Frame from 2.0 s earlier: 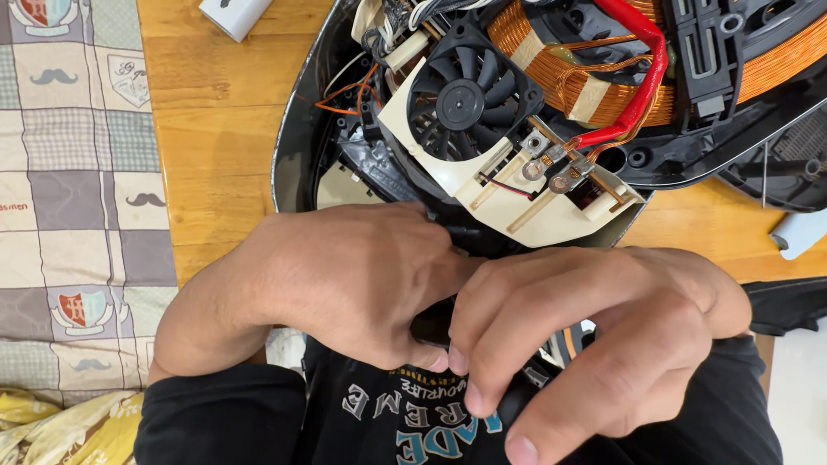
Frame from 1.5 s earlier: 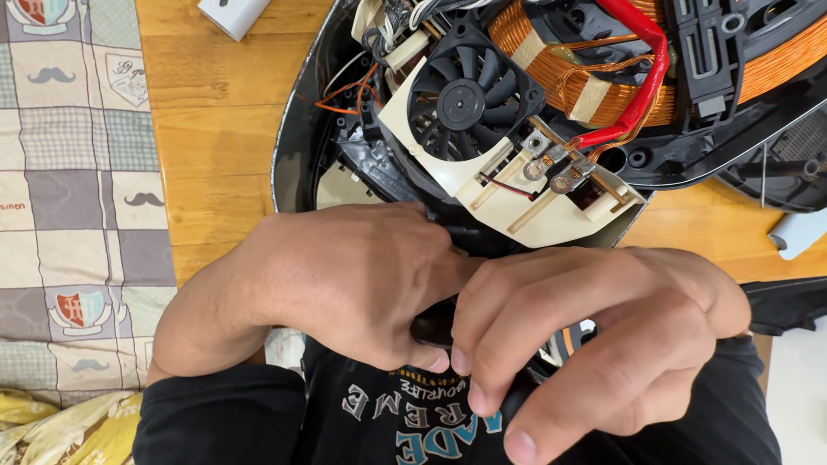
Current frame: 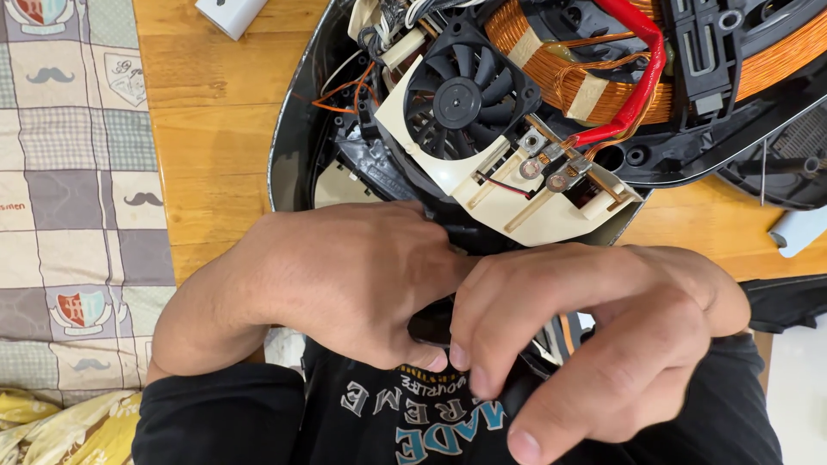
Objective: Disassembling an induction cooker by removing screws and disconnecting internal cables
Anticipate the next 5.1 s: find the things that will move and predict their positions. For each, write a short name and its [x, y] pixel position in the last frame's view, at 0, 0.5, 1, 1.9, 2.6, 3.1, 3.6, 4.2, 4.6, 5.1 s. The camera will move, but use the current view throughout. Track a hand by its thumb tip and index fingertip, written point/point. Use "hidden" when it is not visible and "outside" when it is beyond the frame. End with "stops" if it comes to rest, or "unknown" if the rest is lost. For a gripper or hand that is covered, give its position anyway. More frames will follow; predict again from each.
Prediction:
left hand: [434, 362]/[428, 302] [434, 357]/[436, 299] [436, 363]/[422, 308] [437, 367]/[427, 312] [433, 364]/[425, 306] [435, 363]/[436, 312] [434, 361]/[434, 303] [436, 364]/[424, 306] [434, 365]/[429, 322] [434, 362]/[440, 306]
right hand: [542, 418]/[528, 439] [533, 436]/[531, 438] [542, 420]/[527, 440] [524, 426]/[515, 444] [535, 444]/[526, 442] [544, 437]/[528, 443] [533, 447]/[526, 449] [539, 441]/[528, 450] [542, 429]/[522, 448] [540, 437]/[531, 447]

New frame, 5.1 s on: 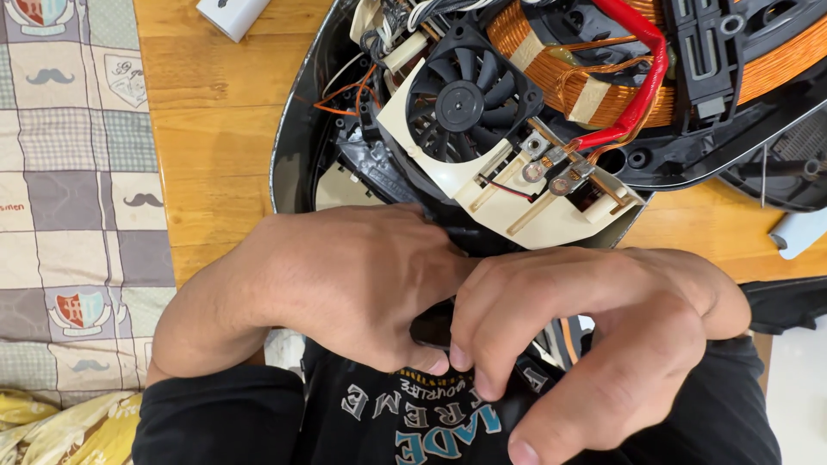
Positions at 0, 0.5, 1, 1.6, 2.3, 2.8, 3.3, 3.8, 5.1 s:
left hand: [434, 362]/[440, 306] [435, 364]/[430, 308] [435, 366]/[435, 313] [435, 364]/[423, 316] [435, 364]/[425, 316] [435, 368]/[417, 318] stops
right hand: [540, 435]/[531, 446] [541, 440]/[528, 449] [541, 439]/[528, 450] [540, 440]/[522, 448] [541, 427]/[527, 448] [541, 392]/[509, 444] [531, 438]/[513, 446] [546, 412]/[519, 442] [537, 436]/[517, 452]

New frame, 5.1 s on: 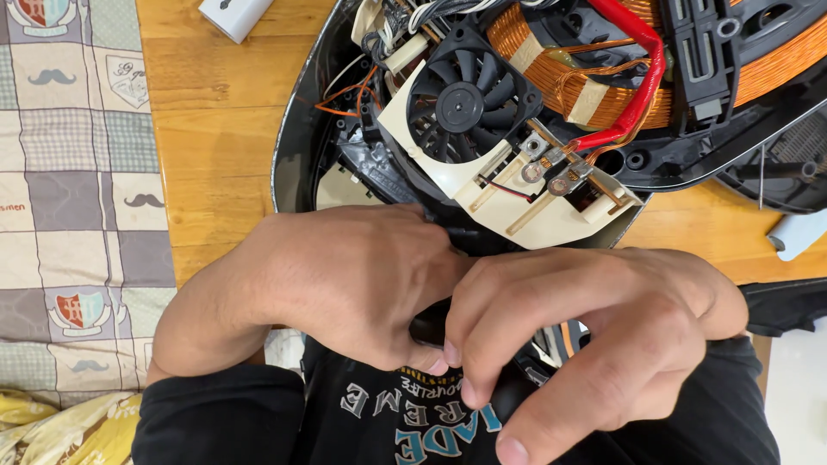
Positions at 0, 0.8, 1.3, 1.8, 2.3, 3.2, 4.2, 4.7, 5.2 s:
right hand: [540, 433]/[519, 450] [532, 444]/[523, 447] [529, 449]/[519, 450] [527, 435]/[511, 445] [535, 419]/[508, 441] [532, 432]/[508, 444] [535, 423]/[511, 443] [541, 417]/[512, 442] [549, 410]/[521, 443]

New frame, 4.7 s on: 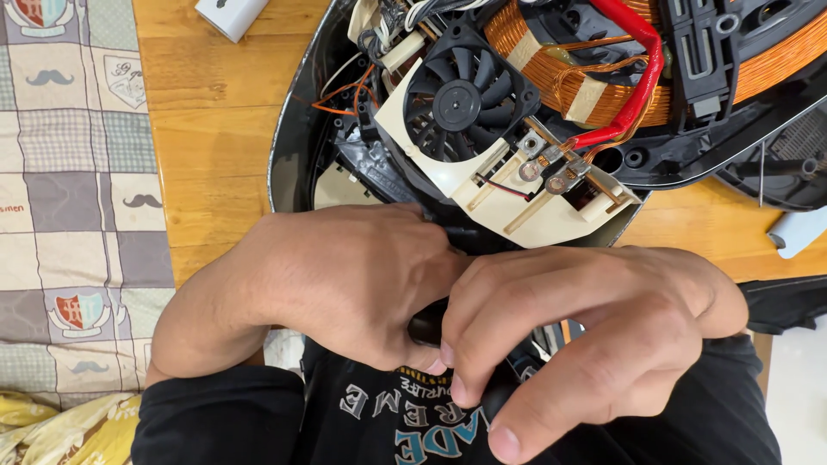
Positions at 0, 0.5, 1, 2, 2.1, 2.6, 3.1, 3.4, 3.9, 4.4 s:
left hand: [435, 364]/[407, 312] [436, 361]/[414, 314] [436, 361]/[416, 316] [435, 362]/[426, 311] [434, 361]/[423, 310] [435, 361]/[416, 321] [436, 361]/[417, 315] [440, 360]/[420, 308] [438, 361]/[421, 311] [440, 363]/[410, 314]
right hand: [537, 416]/[508, 441] [544, 409]/[517, 442] [530, 435]/[518, 442] [531, 445]/[517, 447] [527, 447]/[517, 449] [527, 451]/[516, 451] [526, 445]/[516, 448] [525, 454]/[518, 448] [527, 453]/[521, 449] [533, 454]/[524, 451]

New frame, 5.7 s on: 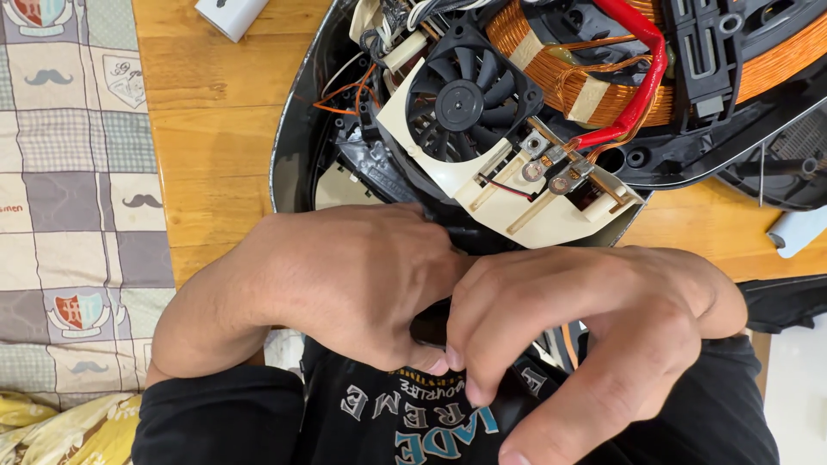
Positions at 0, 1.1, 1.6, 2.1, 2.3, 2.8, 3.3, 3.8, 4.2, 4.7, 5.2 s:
left hand: [443, 366]/[411, 318] [432, 363]/[417, 317] [437, 367]/[411, 316] [438, 365]/[413, 311] [436, 361]/[428, 310] [437, 359]/[428, 310] [433, 361]/[425, 313] [433, 362]/[423, 313] [434, 367]/[429, 302] [433, 366]/[429, 314] [434, 364]/[431, 310]
right hand: [537, 450]/[525, 456] [531, 428]/[511, 452] [531, 437]/[513, 453] [539, 443]/[516, 450] [529, 447]/[512, 451] [524, 454]/[508, 455] [530, 438]/[505, 454] [534, 424]/[504, 446] [528, 432]/[505, 445] [540, 431]/[517, 446] [536, 441]/[525, 443]

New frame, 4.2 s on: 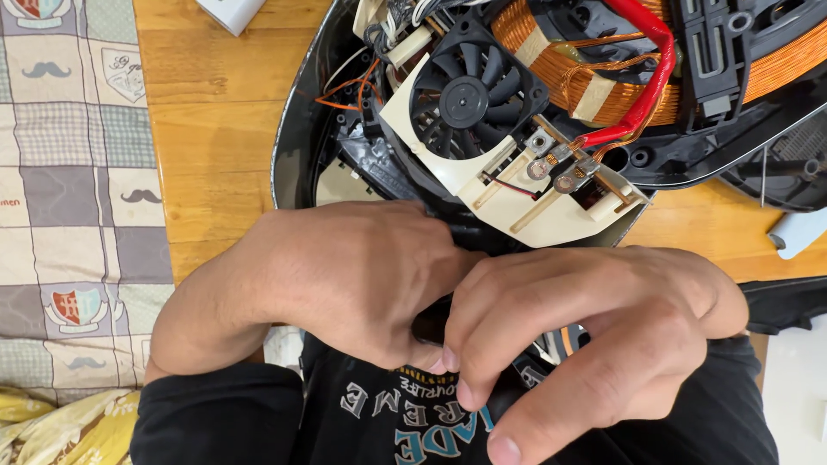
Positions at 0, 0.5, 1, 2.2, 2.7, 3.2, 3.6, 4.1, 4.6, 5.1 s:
left hand: [435, 367]/[431, 301] [435, 366]/[431, 313] [435, 364]/[433, 309] [442, 356]/[410, 315] [440, 357]/[413, 313] [437, 359]/[420, 308] [439, 358]/[414, 317] [440, 362]/[408, 315] [429, 365]/[420, 317] [432, 361]/[418, 313]
right hand: [532, 435]/[508, 448] [544, 434]/[520, 449] [539, 444]/[528, 446] [528, 422]/[509, 436] [547, 393]/[511, 437] [530, 453]/[520, 449] [530, 453]/[518, 453] [532, 433]/[512, 452] [521, 434]/[517, 441] [527, 437]/[517, 446]

